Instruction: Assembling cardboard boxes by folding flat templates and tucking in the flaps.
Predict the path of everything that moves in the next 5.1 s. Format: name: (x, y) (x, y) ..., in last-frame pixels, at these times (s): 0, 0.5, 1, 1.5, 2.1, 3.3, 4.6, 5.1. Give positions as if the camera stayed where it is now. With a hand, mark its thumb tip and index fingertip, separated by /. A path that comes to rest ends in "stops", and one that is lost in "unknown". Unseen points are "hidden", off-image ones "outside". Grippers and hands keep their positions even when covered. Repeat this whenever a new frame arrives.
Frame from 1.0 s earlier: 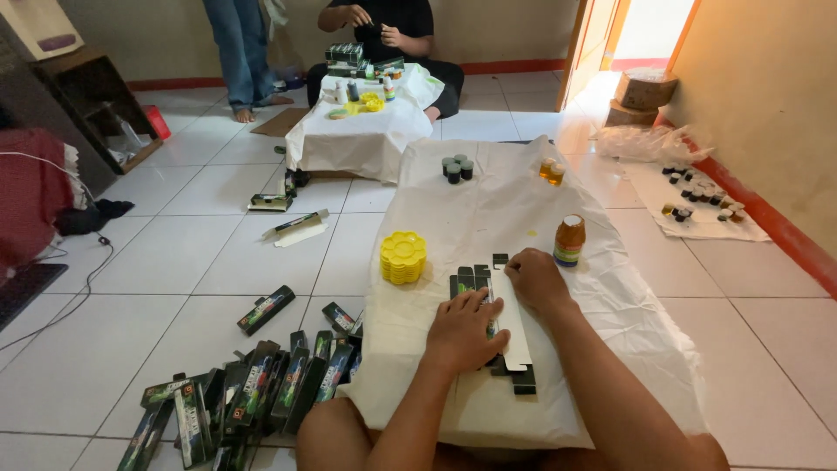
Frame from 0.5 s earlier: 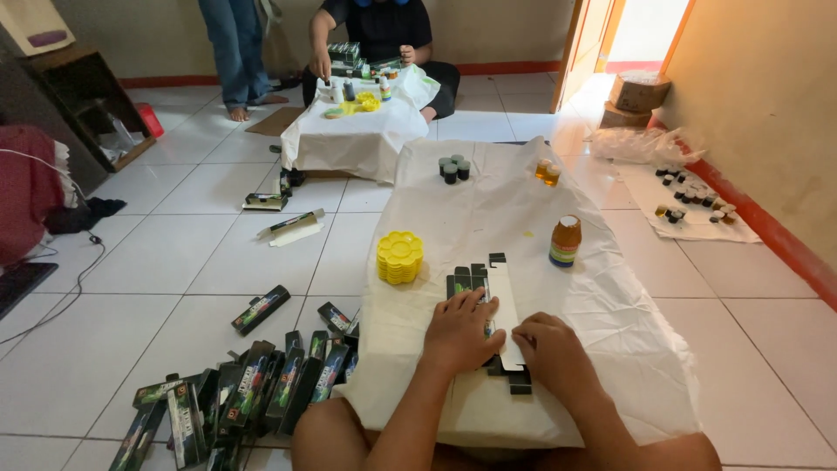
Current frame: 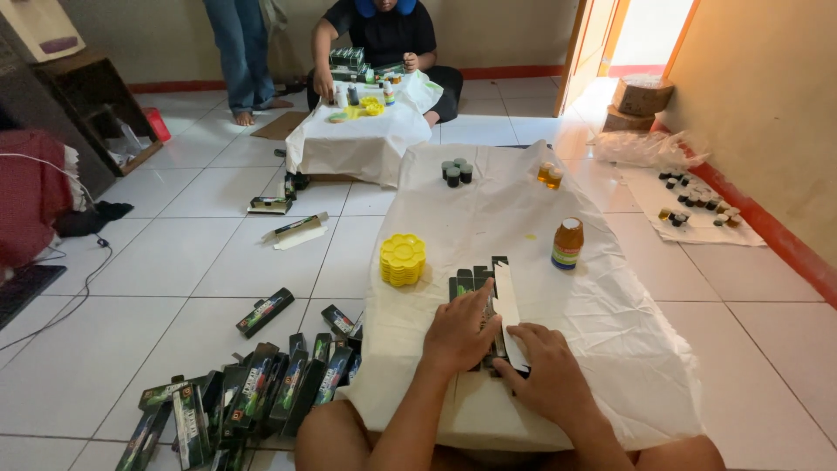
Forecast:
left hand: (495, 321)/(486, 282) (483, 331)/(478, 288) (478, 319)/(461, 278) (498, 327)/(485, 284) (517, 351)/(485, 288) (502, 334)/(501, 307) (501, 336)/(496, 309) (505, 336)/(496, 318)
right hand: (501, 364)/(510, 329) (510, 340)/(503, 320) (507, 333)/(498, 328) (512, 321)/(508, 305) (507, 295)/(502, 295) (505, 327)/(511, 311) (512, 314)/(506, 309) (514, 310)/(513, 308)

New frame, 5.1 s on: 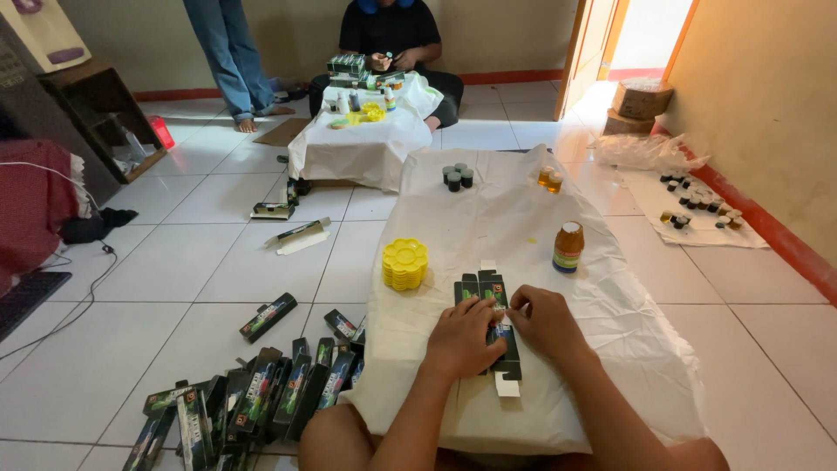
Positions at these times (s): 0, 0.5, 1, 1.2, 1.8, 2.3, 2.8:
left hand: (506, 339)/(497, 321) (505, 338)/(496, 308) (495, 316)/(486, 288) (477, 310)/(465, 277) (473, 325)/(480, 313) (473, 327)/(479, 305) (475, 330)/(481, 306)
right hand: (515, 314)/(513, 312) (503, 323)/(505, 304) (510, 303)/(502, 290) (495, 315)/(484, 302) (495, 355)/(494, 353) (489, 305)/(487, 307) (501, 361)/(496, 359)

